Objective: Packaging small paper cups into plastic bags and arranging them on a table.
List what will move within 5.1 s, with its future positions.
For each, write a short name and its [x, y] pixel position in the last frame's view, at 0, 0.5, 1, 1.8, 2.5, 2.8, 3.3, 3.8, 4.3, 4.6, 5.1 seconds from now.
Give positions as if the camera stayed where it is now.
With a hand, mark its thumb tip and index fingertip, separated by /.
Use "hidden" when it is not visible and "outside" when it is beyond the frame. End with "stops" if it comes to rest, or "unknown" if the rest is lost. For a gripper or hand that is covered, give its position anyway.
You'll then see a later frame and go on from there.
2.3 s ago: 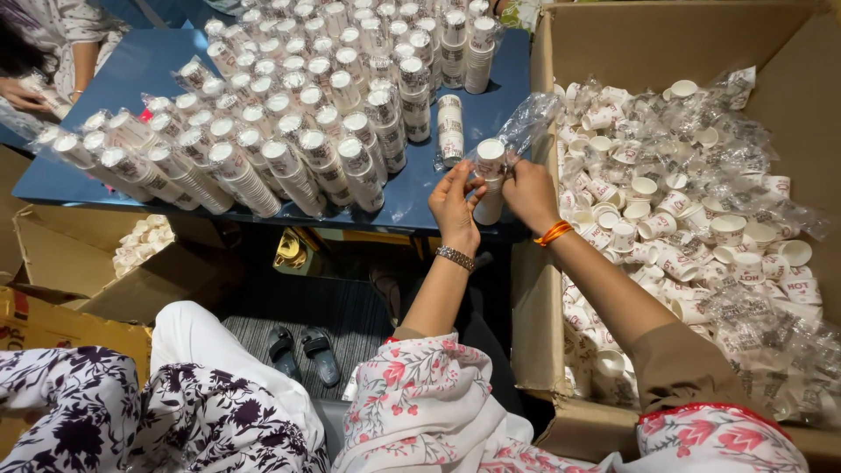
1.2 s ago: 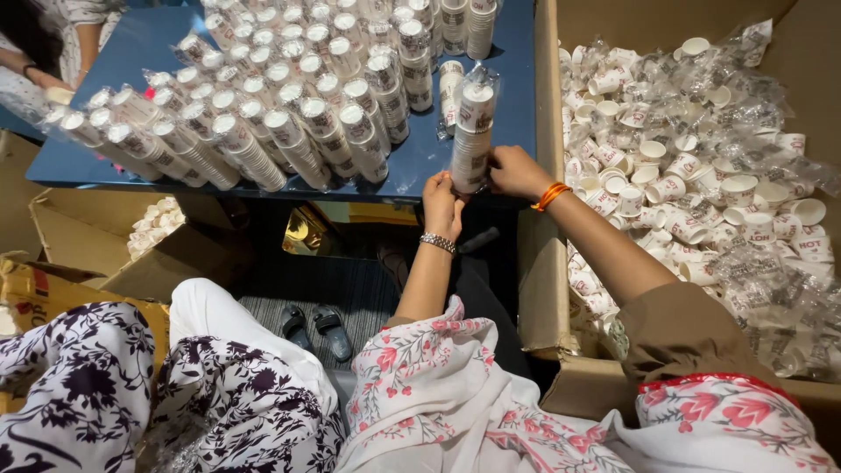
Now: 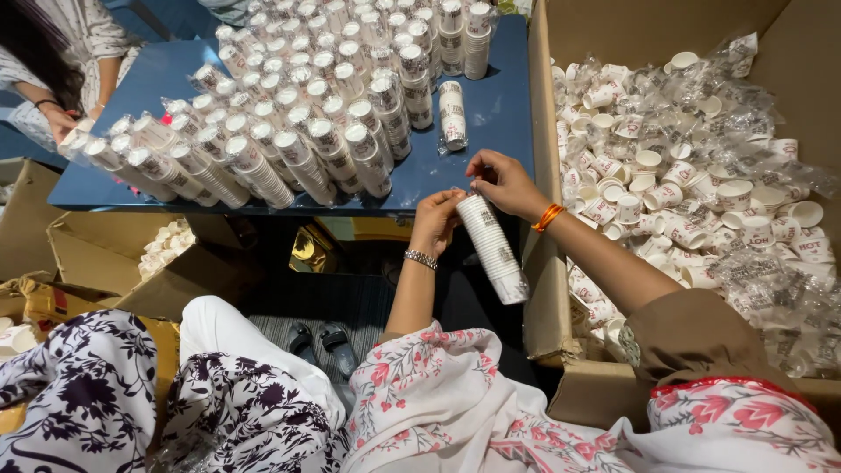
stack of white paper cups: [491, 247] [462, 249] [469, 221] [410, 124] stops
clear plastic bag: [493, 250] [462, 251] [469, 225] [410, 124] stops
stack of white paper cups: hidden hidden hidden hidden hidden hidden hidden [646, 209] [658, 193] [662, 182] [640, 174]
left hand: [462, 193]/[466, 195] [446, 184]/[458, 196] [494, 213]/[468, 169] [446, 186]/[402, 155] [603, 232]/[588, 240] [638, 248]/[637, 231] [633, 182]/[627, 180] [635, 226]/[657, 167] [636, 202]/[664, 158] [668, 203]/[658, 165] [636, 189]/[629, 159]
right hand: [471, 184]/[472, 176] [462, 197]/[459, 195] [481, 174]/[479, 184] [477, 210]/[477, 202] [584, 228]/[587, 236] [604, 233]/[600, 227] [621, 269]/[622, 251] [638, 187]/[627, 182] [664, 149]/[661, 167] [650, 183]/[652, 176] [636, 235]/[636, 232]

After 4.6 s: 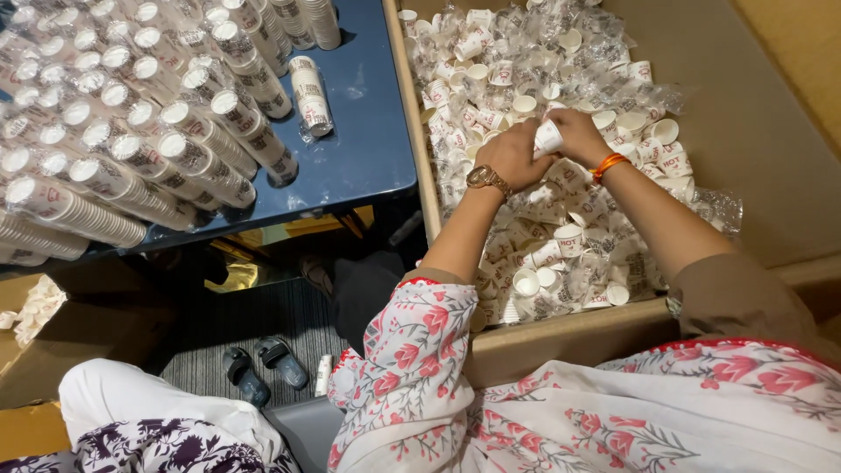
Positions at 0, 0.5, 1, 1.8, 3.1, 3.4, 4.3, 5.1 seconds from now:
stack of white paper cups: [547, 137] [524, 134] [505, 122] [505, 125] [523, 123] [510, 117] [513, 118] [515, 123]
left hand: [554, 159]/[537, 122] [524, 150]/[510, 122] [526, 122]/[491, 102] [520, 140]/[493, 110] [538, 135]/[510, 114] [531, 119]/[503, 92] [533, 116]/[506, 100] [530, 128]/[512, 104]
right hand: [539, 139]/[540, 131] [540, 191]/[540, 188] [513, 117]/[496, 102] [526, 205]/[518, 194] [568, 66]/[551, 80] [522, 100]/[507, 90] [460, 192]/[454, 187] [588, 114]/[567, 92]

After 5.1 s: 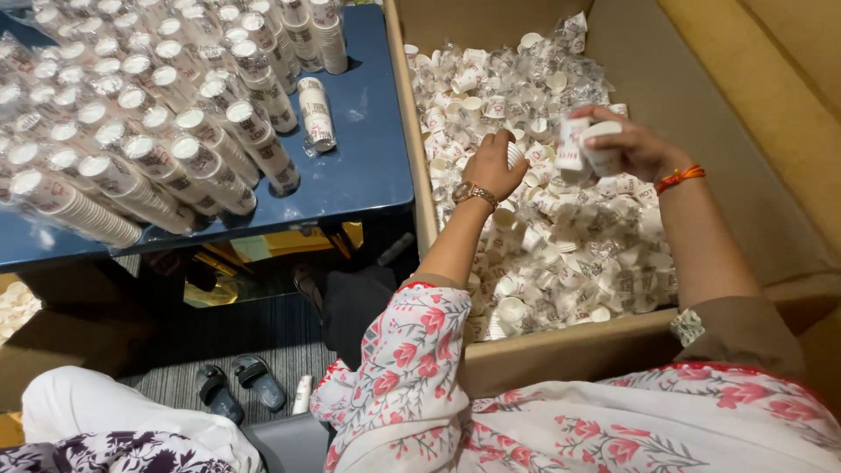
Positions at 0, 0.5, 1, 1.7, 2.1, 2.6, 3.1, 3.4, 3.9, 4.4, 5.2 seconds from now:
stack of white paper cups: [514, 155] [520, 147] [519, 151] [531, 156] [527, 150] [515, 145] [519, 151] [522, 150] [523, 145] [499, 135] [510, 149]
small white paper cup: [603, 147] [572, 144] [565, 144] [566, 134] hidden hidden hidden hidden hidden hidden hidden
left hand: [527, 161]/[512, 138] [541, 148]/[522, 118] [543, 165]/[518, 138] [547, 169]/[536, 127] [546, 165]/[522, 110] [534, 151]/[508, 115] [527, 172]/[514, 123] [521, 176]/[515, 111] [533, 163]/[509, 95] [514, 141]/[489, 101] [515, 168]/[502, 114]
right hand: [583, 151]/[564, 129] [558, 137]/[549, 105] [552, 136]/[548, 120] [546, 137]/[543, 121] [558, 121]/[533, 140] [496, 256]/[478, 221] [536, 154]/[534, 141] [526, 134]/[523, 120] [523, 133]/[526, 95] [489, 256]/[465, 237] [532, 146]/[539, 136]

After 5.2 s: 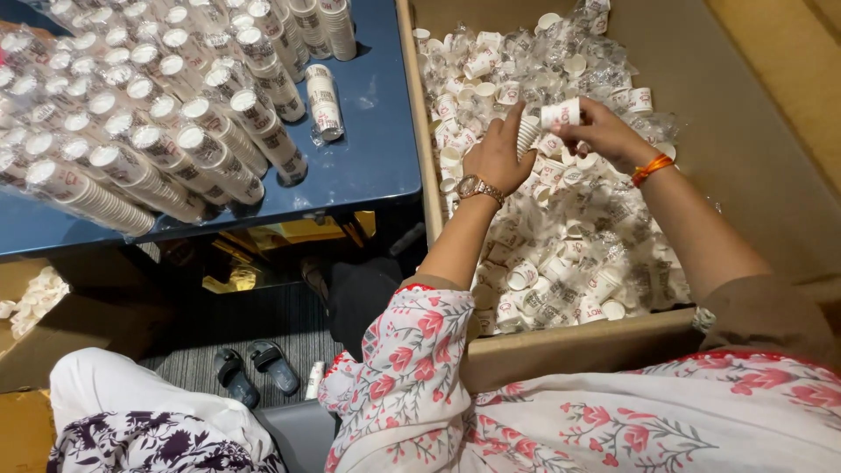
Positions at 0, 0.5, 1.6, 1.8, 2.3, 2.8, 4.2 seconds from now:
stack of white paper cups: [527, 134] [523, 125] [531, 131] [535, 133] [552, 138] [529, 128] [530, 128]
left hand: [532, 155]/[520, 97] [526, 145]/[510, 93] [537, 150]/[521, 102] [541, 156]/[529, 105] [550, 167]/[548, 97] [538, 149]/[520, 95] [536, 146]/[522, 93]
right hand: [551, 131]/[558, 120] [545, 115]/[529, 156] [535, 194]/[526, 182] [563, 115]/[560, 100] [562, 110]/[546, 124] [550, 129]/[534, 154] [600, 145]/[599, 134]

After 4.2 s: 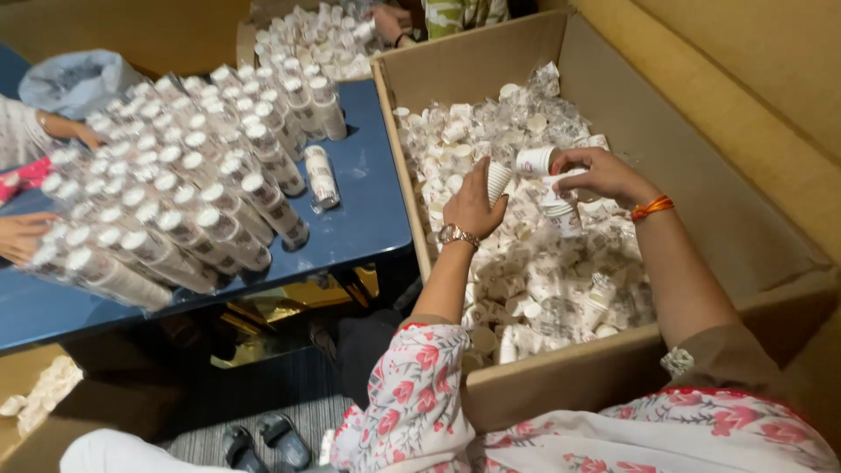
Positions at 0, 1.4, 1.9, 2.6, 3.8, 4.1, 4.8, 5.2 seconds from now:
stack of white paper cups: [495, 181] [496, 179] [497, 181] [519, 201] [486, 170] [491, 169] stops
left hand: [503, 196]/[483, 153] [506, 204]/[496, 157] [506, 201]/[494, 153] [521, 223]/[527, 170] [496, 192]/[477, 146] [498, 194]/[478, 145] [497, 199]/[483, 153] [499, 200]/[486, 153]
right hand: [557, 189]/[555, 181] [526, 160]/[532, 140] [533, 142]/[541, 144] [616, 101]/[591, 116] [523, 200]/[532, 216] [516, 251]/[524, 246] [512, 299]/[516, 304] [503, 323]/[490, 305]

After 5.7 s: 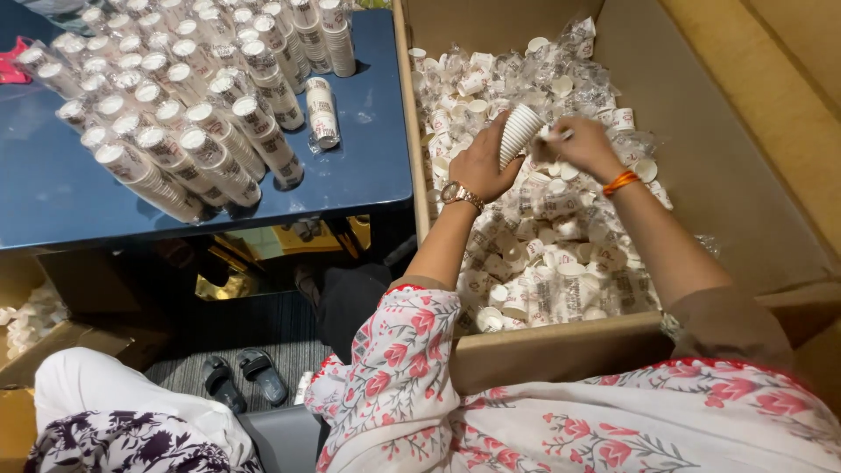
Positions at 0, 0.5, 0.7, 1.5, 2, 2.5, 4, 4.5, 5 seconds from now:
stack of white paper cups: [516, 135] [513, 138] [508, 129] [312, 163] [316, 145] [332, 174] [332, 174] [332, 174] [350, 163]
clear plastic bag: hidden hidden hidden hidden hidden [511, 72] [392, 142] [368, 120] [374, 154]
left hand: [520, 159]/[504, 107] [525, 164]/[507, 111] [524, 151]/[504, 110] [334, 167]/[324, 153] [357, 169]/[351, 155] [523, 147]/[488, 88] [310, 132]/[318, 138] [340, 148]/[344, 158] [356, 185]/[351, 195]
right hand: [545, 138]/[554, 141] [541, 112]/[527, 111] [550, 101]/[528, 109] [536, 211]/[529, 214] [542, 176]/[531, 170] [542, 105]/[544, 95] [367, 96]/[364, 103] [382, 145]/[373, 141] [399, 193]/[394, 188]

